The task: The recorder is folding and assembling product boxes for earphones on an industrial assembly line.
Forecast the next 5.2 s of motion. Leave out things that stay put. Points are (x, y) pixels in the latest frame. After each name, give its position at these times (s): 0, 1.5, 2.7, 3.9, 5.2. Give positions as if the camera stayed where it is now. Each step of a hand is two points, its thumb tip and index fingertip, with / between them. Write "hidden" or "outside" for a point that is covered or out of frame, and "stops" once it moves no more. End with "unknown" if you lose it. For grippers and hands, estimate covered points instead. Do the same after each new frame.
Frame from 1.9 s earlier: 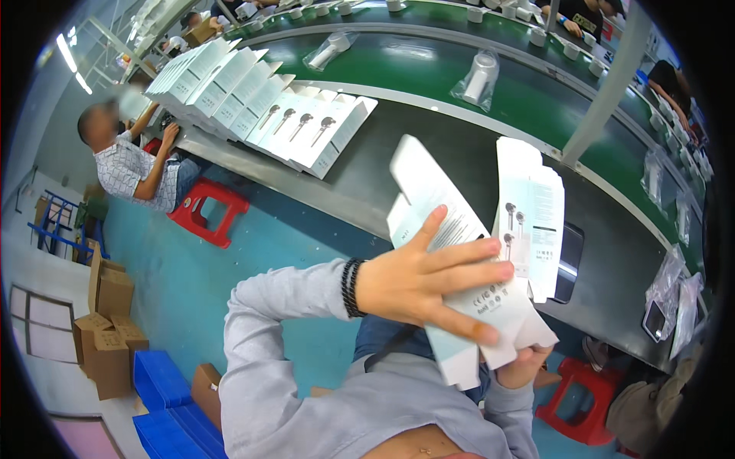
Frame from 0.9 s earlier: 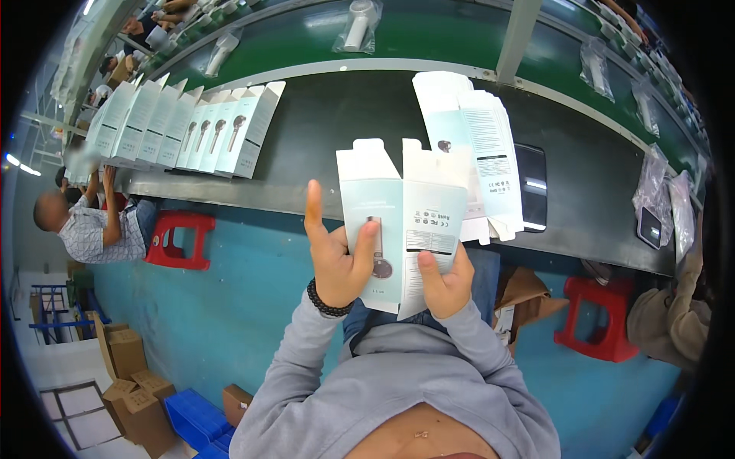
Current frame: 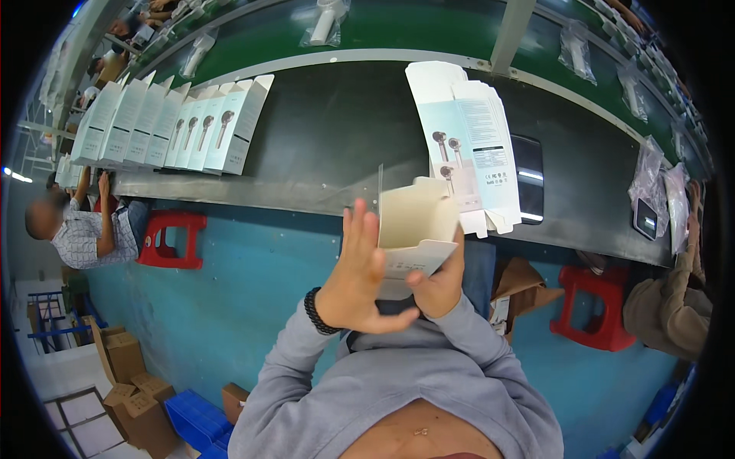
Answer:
white and mint product box: (413, 241) (389, 258) (113, 117) (104, 118) (104, 118)
white and mint product box: (465, 147) (465, 147) (465, 147) (363, 178) (349, 260)
left hand: (417, 311)/(377, 225) (396, 338)/(321, 235) (120, 163)/(62, 179) (361, 258)/(385, 247) (323, 219)/(375, 193)
right hand: (405, 292)/(446, 202) (418, 306)/(409, 213) (480, 214)/(513, 156) (519, 241)/(508, 216) (392, 265)/(400, 223)

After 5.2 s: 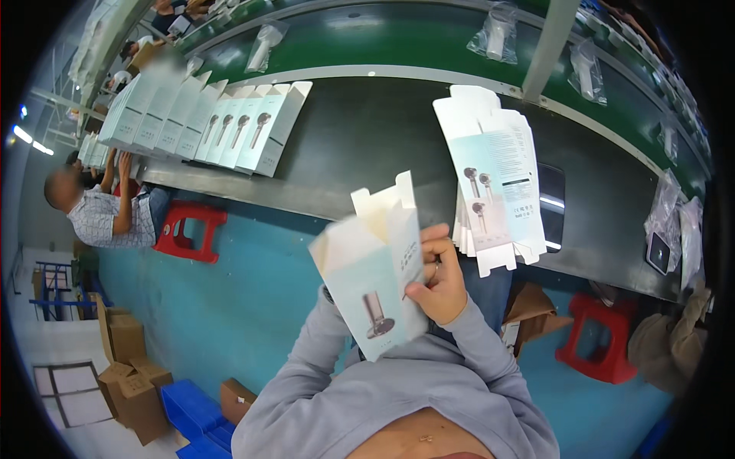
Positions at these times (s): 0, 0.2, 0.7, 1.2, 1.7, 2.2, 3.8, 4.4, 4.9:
white and mint product box: (373, 273) (416, 266) (425, 286) (419, 279) (424, 280) (428, 281) (198, 121) stops
white and mint product box: (496, 184) (496, 184) (496, 184) (496, 184) (496, 184) (496, 184) (496, 184) (505, 209) (389, 282)
left hand: (353, 232)/(404, 210) (390, 284)/(374, 210) (411, 306)/(387, 240) (425, 312)/(435, 261) (422, 293)/(423, 271) (436, 330)/(442, 274) (187, 152)/(162, 162) (335, 217)/(266, 162) (405, 322)/(423, 302)
right hand: (415, 282)/(425, 241) (426, 267)/(441, 230) (454, 318)/(453, 251) (405, 325)/(446, 252) (437, 290)/(437, 262) (428, 280)/(435, 255) (486, 278)/(505, 234) (513, 308)/(522, 281) (467, 307)/(468, 295)

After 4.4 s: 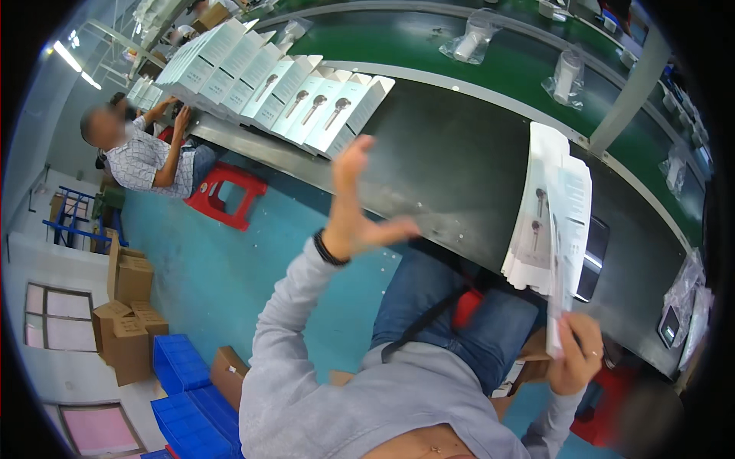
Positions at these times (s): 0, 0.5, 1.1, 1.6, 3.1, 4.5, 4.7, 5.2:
white and mint product box: (563, 252) (451, 291) (456, 272) (444, 263) (444, 288) (240, 73) stops
white and mint product box: (536, 218) (536, 218) (536, 218) (536, 218) (536, 218) (567, 212) (535, 219) (464, 286)
left hand: (406, 221)/(358, 150) (450, 336)/(480, 321) (455, 267)/(413, 209) (452, 321)/(434, 228) (466, 349)/(464, 292) (328, 126)/(262, 99) (474, 269)/(498, 266) (451, 308)/(475, 259)
right hand: (543, 345)/(558, 321) (507, 334)/(512, 324) (475, 294)/(483, 280) (514, 316)/(514, 249) (460, 283)/(471, 255) (562, 300)/(569, 284) (574, 327)/(575, 312) (529, 303)/(532, 286)

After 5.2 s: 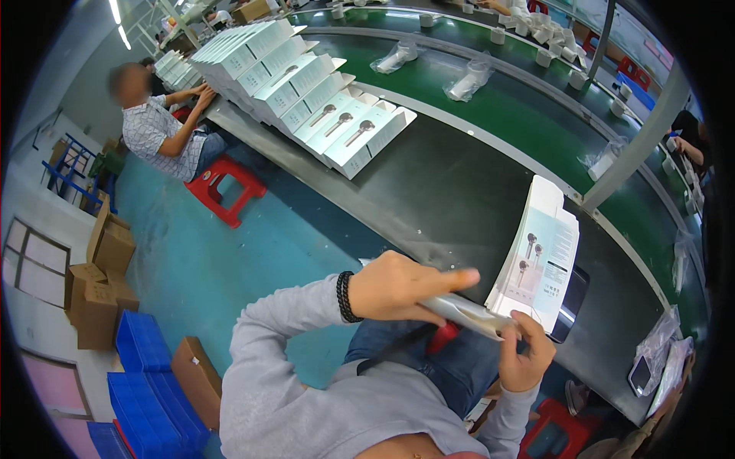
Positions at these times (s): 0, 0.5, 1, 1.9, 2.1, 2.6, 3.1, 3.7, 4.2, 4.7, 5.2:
white and mint product box: (454, 308) (462, 294) (455, 284) (493, 315) (497, 316) (481, 309) (440, 264) (256, 50) (265, 46) stops
white and mint product box: (540, 258) (540, 258) (540, 258) (540, 258) (540, 258) (540, 258) (540, 258) (540, 258) (561, 276) (460, 311) (451, 281)
left hand: (439, 325)/(470, 282) (461, 286)/(432, 225) (426, 324)/(468, 262) (475, 333)/(496, 291) (466, 327)/(483, 299) (457, 372)/(471, 300) (381, 304)/(400, 219) (255, 79)/(223, 92) (405, 202)/(374, 124) (448, 325)/(482, 311) (455, 295)/(431, 233)
right hand: (510, 329)/(514, 316) (468, 316)/(481, 304) (476, 322)/(490, 292) (487, 346)/(506, 306) (495, 342)/(509, 316) (467, 322)/(483, 291) (496, 376)/(499, 286) (512, 336)/(543, 304) (537, 343)/(543, 331) (508, 343)/(517, 335) (466, 329)/(475, 327)

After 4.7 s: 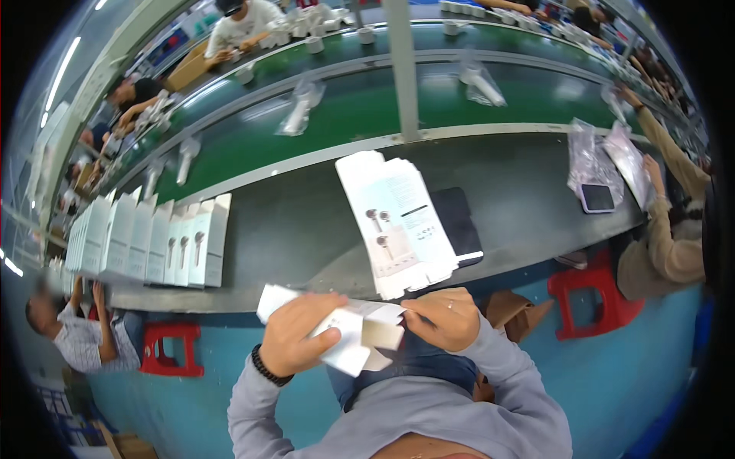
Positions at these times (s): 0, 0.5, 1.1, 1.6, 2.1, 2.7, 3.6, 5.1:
white and mint product box: (345, 327) (327, 308) (344, 308) (349, 328) (347, 341) (327, 346) (94, 232) (99, 229)
white and mint product box: (394, 224) (394, 224) (394, 224) (394, 224) (394, 224) (394, 224) (394, 224) (331, 320)
left hand: (346, 343)/(346, 320) (324, 321)/(272, 291) (358, 347)/(297, 295) (357, 348)/(342, 310) (386, 384)/(306, 351) (327, 379)/(308, 320) (98, 247)/(76, 262) (315, 340)/(260, 301)
right hand: (410, 316)/(410, 305) (366, 333)/(378, 323) (371, 341)/(367, 279) (360, 354)/(358, 303) (355, 339)/(349, 328) (344, 376)/(337, 305) (422, 296)/(408, 263) (359, 339)/(368, 331)

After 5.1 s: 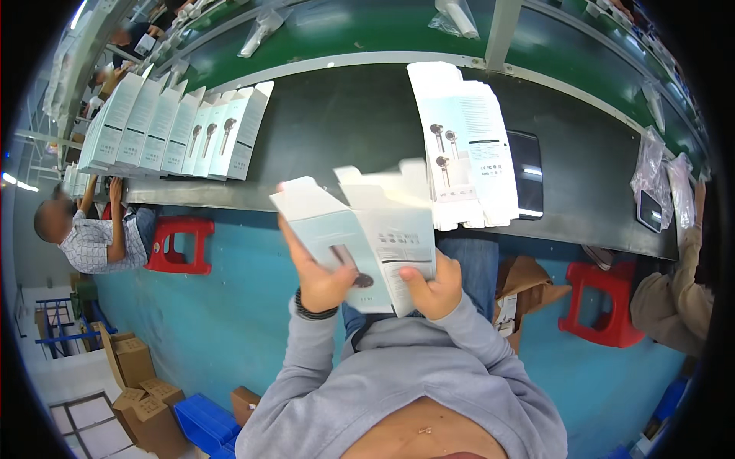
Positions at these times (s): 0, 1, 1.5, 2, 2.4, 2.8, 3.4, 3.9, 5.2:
white and mint product box: (365, 239) (398, 256) (390, 262) (377, 257) (181, 145) (185, 135) stops
white and mint product box: (463, 145) (463, 145) (463, 145) (463, 145) (463, 145) (463, 145) (367, 221) (368, 264) (396, 246)
left hand: (348, 261)/(288, 203) (404, 266)/(397, 229) (425, 307)/(362, 269) (396, 300)/(354, 214) (170, 202)/(124, 198) (183, 161)/(152, 177) (399, 261)/(408, 274) (354, 278)/(309, 219) (400, 289)/(396, 229)
right hand: (395, 269)/(405, 261) (406, 281)/(418, 222) (395, 257)/(386, 236) (375, 307)/(397, 215) (473, 242)/(483, 175) (469, 228)/(473, 186) (477, 300)/(466, 276) (424, 276)/(428, 244) (389, 282)/(424, 212)

